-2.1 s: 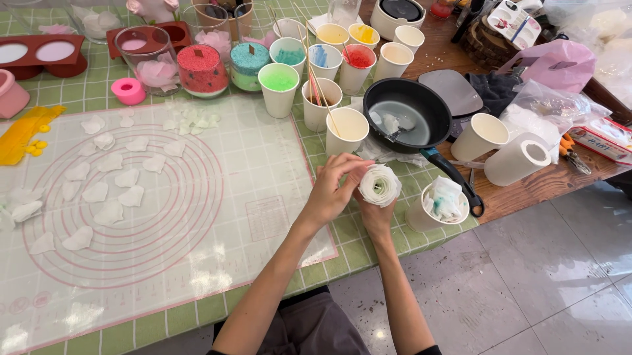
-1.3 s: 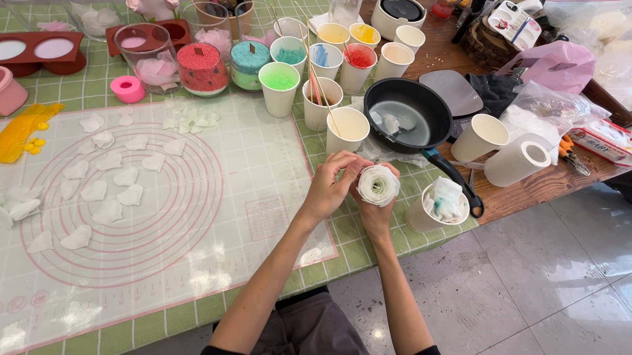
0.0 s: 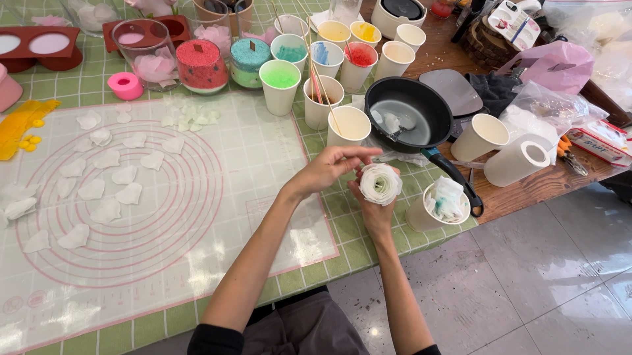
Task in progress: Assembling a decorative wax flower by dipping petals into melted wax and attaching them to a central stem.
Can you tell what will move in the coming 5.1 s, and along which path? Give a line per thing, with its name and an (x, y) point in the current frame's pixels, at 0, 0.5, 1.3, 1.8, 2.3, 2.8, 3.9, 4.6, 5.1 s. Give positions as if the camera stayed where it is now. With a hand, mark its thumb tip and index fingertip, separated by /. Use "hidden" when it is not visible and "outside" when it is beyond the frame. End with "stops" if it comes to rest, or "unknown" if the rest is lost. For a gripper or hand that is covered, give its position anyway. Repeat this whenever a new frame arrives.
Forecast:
white wax flower on green stem: (380, 184) (380, 186) (388, 175) (381, 175) (384, 180) (374, 181) (411, 192) (408, 188) (409, 186)
left hand: (362, 163)/(380, 153) (368, 172)/(384, 165) (363, 185)/(372, 156) (368, 199)/(371, 157) (367, 199)/(374, 159) (305, 144)/(298, 142) (369, 185)/(379, 165) (377, 173)/(379, 170) (372, 168)/(374, 165)
right hand: (350, 184)/(372, 169) (350, 184)/(373, 167) (359, 175)/(368, 170) (358, 188)/(374, 160) (359, 181)/(377, 161) (353, 185)/(359, 161) (404, 211)/(390, 178) (392, 207)/(387, 178) (393, 205)/(386, 178)

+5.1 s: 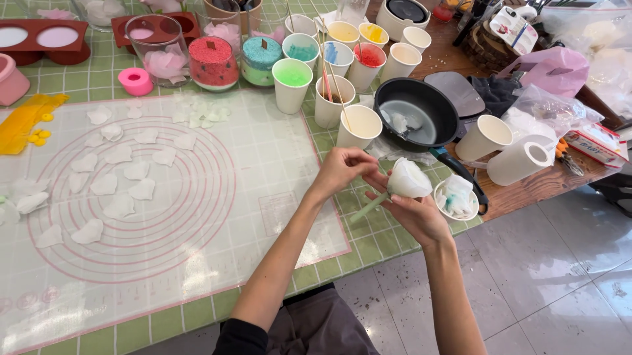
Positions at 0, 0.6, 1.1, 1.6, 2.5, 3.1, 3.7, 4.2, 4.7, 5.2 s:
white wax flower on green stem: (408, 179) (405, 174) (418, 175) (409, 181) (410, 176) (409, 179) (395, 183) (393, 175) (366, 161) (335, 163)
white wax petal: (49, 237) (49, 237) (49, 237) (49, 237) (49, 237) (49, 237) (49, 237) (49, 237) (49, 237) (43, 212)
left hand: (372, 163)/(373, 161) (373, 160)/(369, 163) (367, 155)/(366, 151) (370, 159)/(365, 172) (368, 153)/(373, 158) (370, 163)/(366, 168) (369, 159)/(349, 167) (334, 168)/(330, 157) (22, 216)/(23, 211) (61, 228)/(58, 223)
right hand: (393, 198)/(386, 172) (388, 191)/(385, 165) (402, 190)/(401, 160) (383, 199)/(386, 158) (381, 191)/(387, 152) (381, 195)/(388, 158) (367, 193)/(387, 166) (367, 187)/(382, 160) (347, 177)/(351, 151) (317, 186)/(317, 156)

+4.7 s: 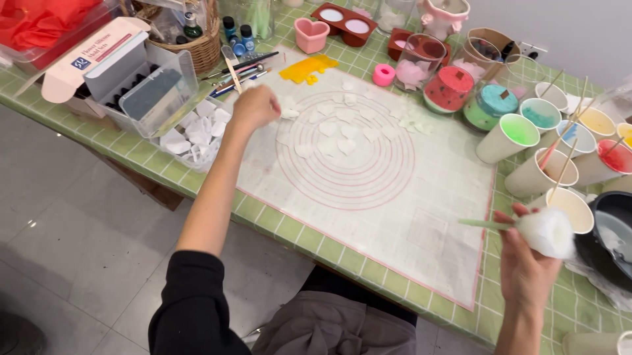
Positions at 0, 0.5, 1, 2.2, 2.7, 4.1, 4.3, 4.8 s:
white wax flower on green stem: (545, 233) (509, 214) (539, 255) (589, 293) (590, 290) (551, 246) (547, 244) (547, 242)
white wax petal: (284, 139) (296, 116) (527, 138) hidden hidden (584, 219) (581, 217) (578, 216)
left hand: (277, 114)/(279, 111) (285, 133)/(285, 130) (506, 135)/(513, 129) (628, 253)/outside outside (572, 218)/(571, 216) (567, 216)/(566, 215) (564, 216)/(564, 214)
right hand: (512, 233)/(533, 214) (475, 221)/(494, 198) (499, 242)/(534, 232) (555, 270)/(581, 270) (557, 273)/(586, 269) (516, 233)/(563, 227) (513, 234)/(548, 228) (512, 234)/(541, 225)

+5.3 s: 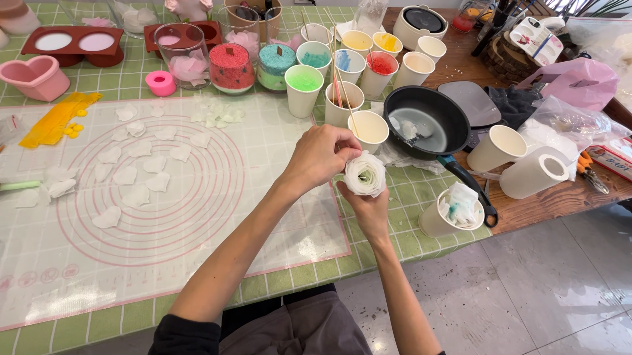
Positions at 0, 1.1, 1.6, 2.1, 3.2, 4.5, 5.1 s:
left hand: (356, 153)/(357, 152) (353, 154)/(354, 157) (352, 152)/(353, 151) (349, 139)/(357, 135) (347, 137)/(357, 137) (360, 199)/(365, 149) (278, 161)/(281, 139)
right hand: (340, 186)/(350, 165) (338, 186)/(345, 166) (339, 183)/(346, 167) (345, 175)/(354, 156) (350, 176)/(361, 158) (347, 188)/(368, 161) (346, 190)/(371, 159)

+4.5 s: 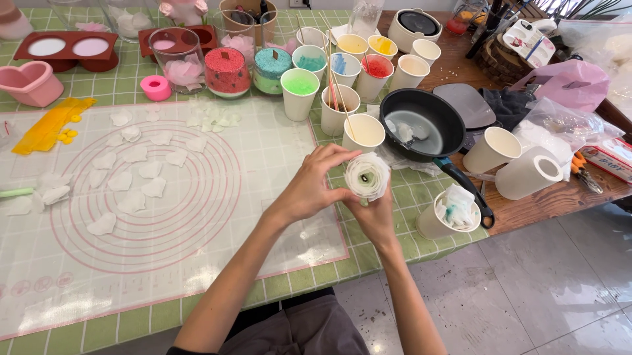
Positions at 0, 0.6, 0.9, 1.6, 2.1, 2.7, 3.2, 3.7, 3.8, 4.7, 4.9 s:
white wax flower on green stem: (367, 177) (367, 182) (370, 170) (358, 168) (360, 169) (361, 177) (384, 182) (402, 185) (402, 186) (400, 177) (400, 169)
white wax petal: (54, 184) (54, 184) (54, 184) (54, 184) (40, 193) (175, 133) (387, 111) (397, 114) (399, 115) (416, 121) (395, 116)
left hand: (356, 202)/(360, 152) (274, 166)/(276, 143) (92, 179)/(81, 166) (46, 204)/(44, 189) (34, 199)/(27, 181) (175, 129)/(183, 118) (390, 104)/(397, 100) (416, 128)/(421, 128) (415, 129)/(421, 127) (415, 114)/(416, 111) (393, 105)/(393, 101)
right hand: (343, 192)/(364, 164) (343, 194)/(367, 162) (343, 185)/(350, 160) (338, 185)/(343, 159) (340, 185)/(346, 159) (339, 191)/(349, 167) (360, 193)/(376, 167) (376, 188)/(390, 169) (376, 190)/(388, 171) (374, 182)/(399, 163) (374, 173)/(402, 153)

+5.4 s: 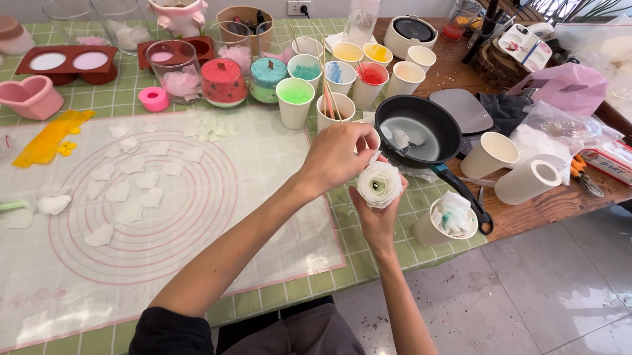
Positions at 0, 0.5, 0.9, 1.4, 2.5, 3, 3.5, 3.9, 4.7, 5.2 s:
white wax flower on green stem: (379, 184) (376, 186) (373, 187) (368, 185) (352, 189) (346, 188) stops
left hand: (371, 152)/(370, 148) (368, 162)/(370, 158) (367, 164)/(368, 161) (351, 157)/(359, 150) (324, 167)/(333, 156) (321, 171)/(339, 169) (322, 173)/(337, 170) (322, 168)/(338, 166) (327, 169)/(343, 168) (327, 170)/(342, 165)
right hand: (350, 190)/(384, 165) (347, 193)/(386, 160) (344, 196)/(359, 175) (342, 195)/(356, 170) (325, 197)/(344, 169) (324, 196)/(340, 174) (320, 194)/(338, 171) (319, 200)/(331, 176) (324, 200)/(329, 180) (324, 197)/(331, 177)

